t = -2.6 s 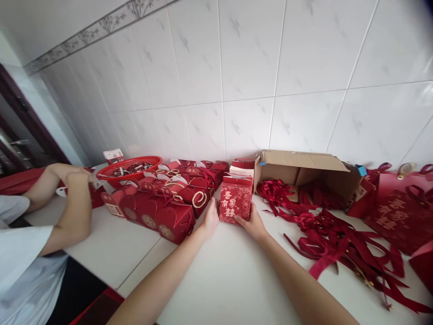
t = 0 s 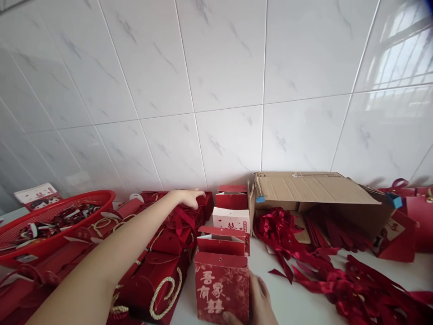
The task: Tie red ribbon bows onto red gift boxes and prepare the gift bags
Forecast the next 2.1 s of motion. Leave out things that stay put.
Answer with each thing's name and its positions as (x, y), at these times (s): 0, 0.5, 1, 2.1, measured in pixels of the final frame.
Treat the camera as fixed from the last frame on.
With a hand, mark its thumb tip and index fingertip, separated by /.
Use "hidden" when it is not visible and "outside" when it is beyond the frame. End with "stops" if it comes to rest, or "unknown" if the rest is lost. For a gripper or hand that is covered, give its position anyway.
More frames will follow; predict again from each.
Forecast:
red floral gift box with gold characters: (222, 289) (222, 289) (224, 287) (229, 282)
left hand: (195, 208)/(203, 198) (204, 201)/(202, 200) unknown

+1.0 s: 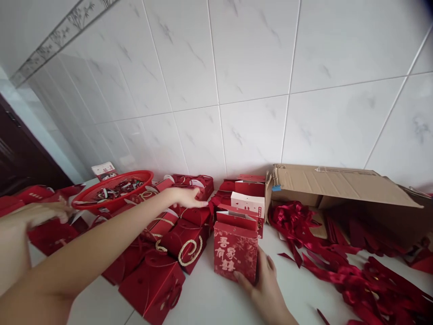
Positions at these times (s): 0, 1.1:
red gold-emblem box with twisted red cord: (153, 287) (155, 304)

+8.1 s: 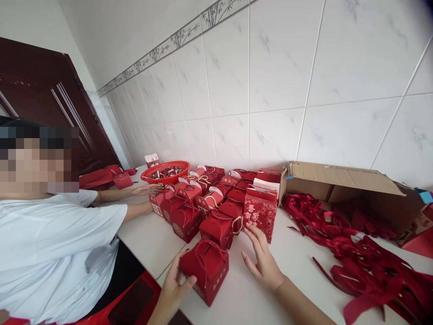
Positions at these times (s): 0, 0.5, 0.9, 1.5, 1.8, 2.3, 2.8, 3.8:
red gold-emblem box with twisted red cord: (205, 269) (248, 275) (256, 261) (249, 252) (250, 251) (250, 252) (250, 252) (284, 289)
red gold-emblem box with gold cord: (218, 230) (218, 230) (218, 230) (218, 230) (218, 230) (218, 230) (218, 230) (242, 267)
red gift box with round gold emblem: (186, 221) (186, 221) (186, 221) (186, 221) (186, 221) (186, 221) (186, 221) (207, 255)
red gift box with round gold emblem: (172, 210) (172, 210) (172, 210) (172, 210) (172, 210) (172, 210) (172, 210) (182, 243)
red gift box with white label: (160, 202) (160, 202) (160, 202) (160, 202) (160, 202) (160, 202) (163, 211) hidden
left hand: (195, 273)/(191, 254) (244, 281)/(232, 255) (230, 268)/(220, 247) (211, 255)/(211, 253) (193, 243)/(194, 243) (160, 204)/(152, 204) (156, 197)/(162, 203) unknown
right hand: (245, 251)/(244, 230) (283, 267)/(279, 246) (265, 280)/(281, 245) (258, 267)/(270, 235) (259, 267)/(270, 236) (260, 269)/(271, 238) (261, 268)/(271, 238) outside/(304, 270)

